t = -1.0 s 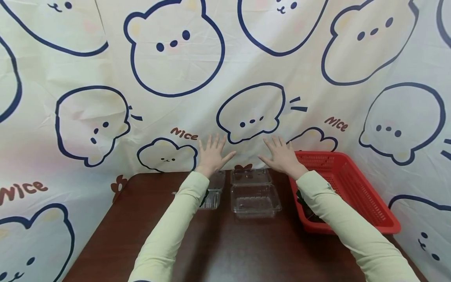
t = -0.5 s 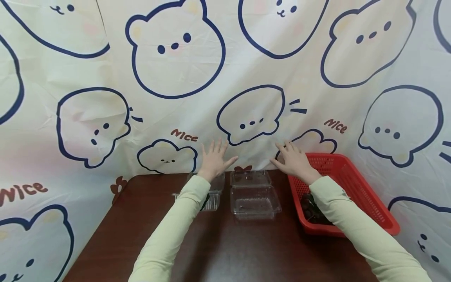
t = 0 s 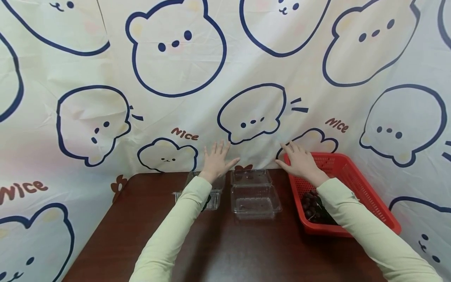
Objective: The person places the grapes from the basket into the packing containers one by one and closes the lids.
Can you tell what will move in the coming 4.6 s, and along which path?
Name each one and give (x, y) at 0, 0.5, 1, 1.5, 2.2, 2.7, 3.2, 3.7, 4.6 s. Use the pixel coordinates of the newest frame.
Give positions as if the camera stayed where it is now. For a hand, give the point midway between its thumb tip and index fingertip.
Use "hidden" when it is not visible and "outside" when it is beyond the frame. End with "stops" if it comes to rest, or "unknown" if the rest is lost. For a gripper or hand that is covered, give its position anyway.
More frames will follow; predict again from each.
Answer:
right hand: (274, 153) (276, 158) (283, 162) (287, 166) (292, 173) (294, 178) (295, 182) (297, 186) (298, 192)

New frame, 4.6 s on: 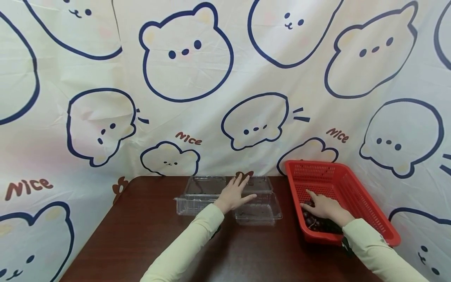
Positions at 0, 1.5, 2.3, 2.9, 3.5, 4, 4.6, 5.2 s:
left hand: (247, 185) (249, 196) (250, 201) unknown

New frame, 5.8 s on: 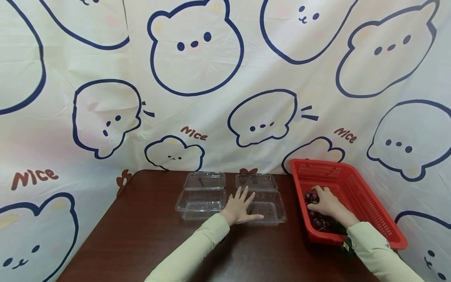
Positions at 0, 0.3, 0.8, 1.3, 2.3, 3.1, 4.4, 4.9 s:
bunch of purple-red grapes: (318, 212) (319, 211) (320, 209) (321, 208) (317, 205) (314, 202) (310, 195) (305, 194)
right hand: (304, 198) (307, 197) (308, 195) (308, 193) (304, 190) (303, 186) (300, 181) (295, 180)

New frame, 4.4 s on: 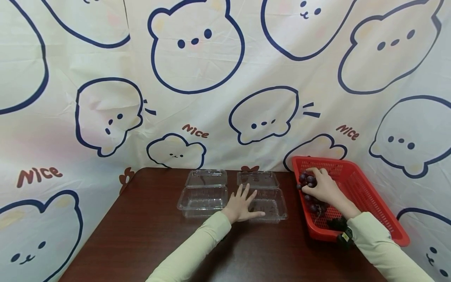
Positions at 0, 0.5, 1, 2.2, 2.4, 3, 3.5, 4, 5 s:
bunch of purple-red grapes: (311, 193) (306, 191) (303, 190) (298, 190) (297, 190) (296, 190) (293, 191) (289, 191) (282, 193)
right hand: (301, 178) (296, 177) (292, 177) (287, 178) (287, 178) (285, 178) (283, 177) (278, 176) (270, 179)

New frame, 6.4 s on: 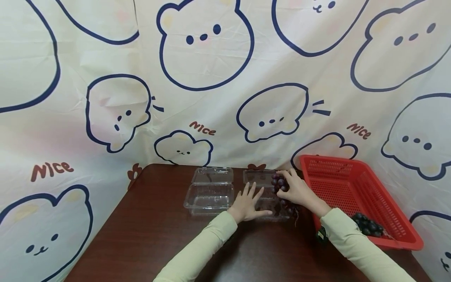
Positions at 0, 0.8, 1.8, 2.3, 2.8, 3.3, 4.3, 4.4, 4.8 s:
bunch of purple-red grapes: (284, 195) (283, 196) (279, 196) (276, 198) (276, 198) (274, 198) stops
right hand: (273, 181) (271, 183) (268, 185) (264, 186) stops

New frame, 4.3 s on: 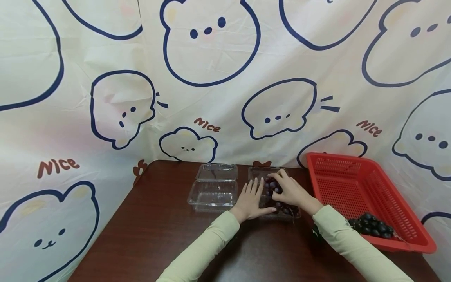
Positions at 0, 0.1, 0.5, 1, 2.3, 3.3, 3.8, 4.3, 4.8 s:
right hand: (266, 184) (266, 184) (266, 185) (265, 186) (263, 188) (262, 192) (260, 194) (259, 197) (258, 198)

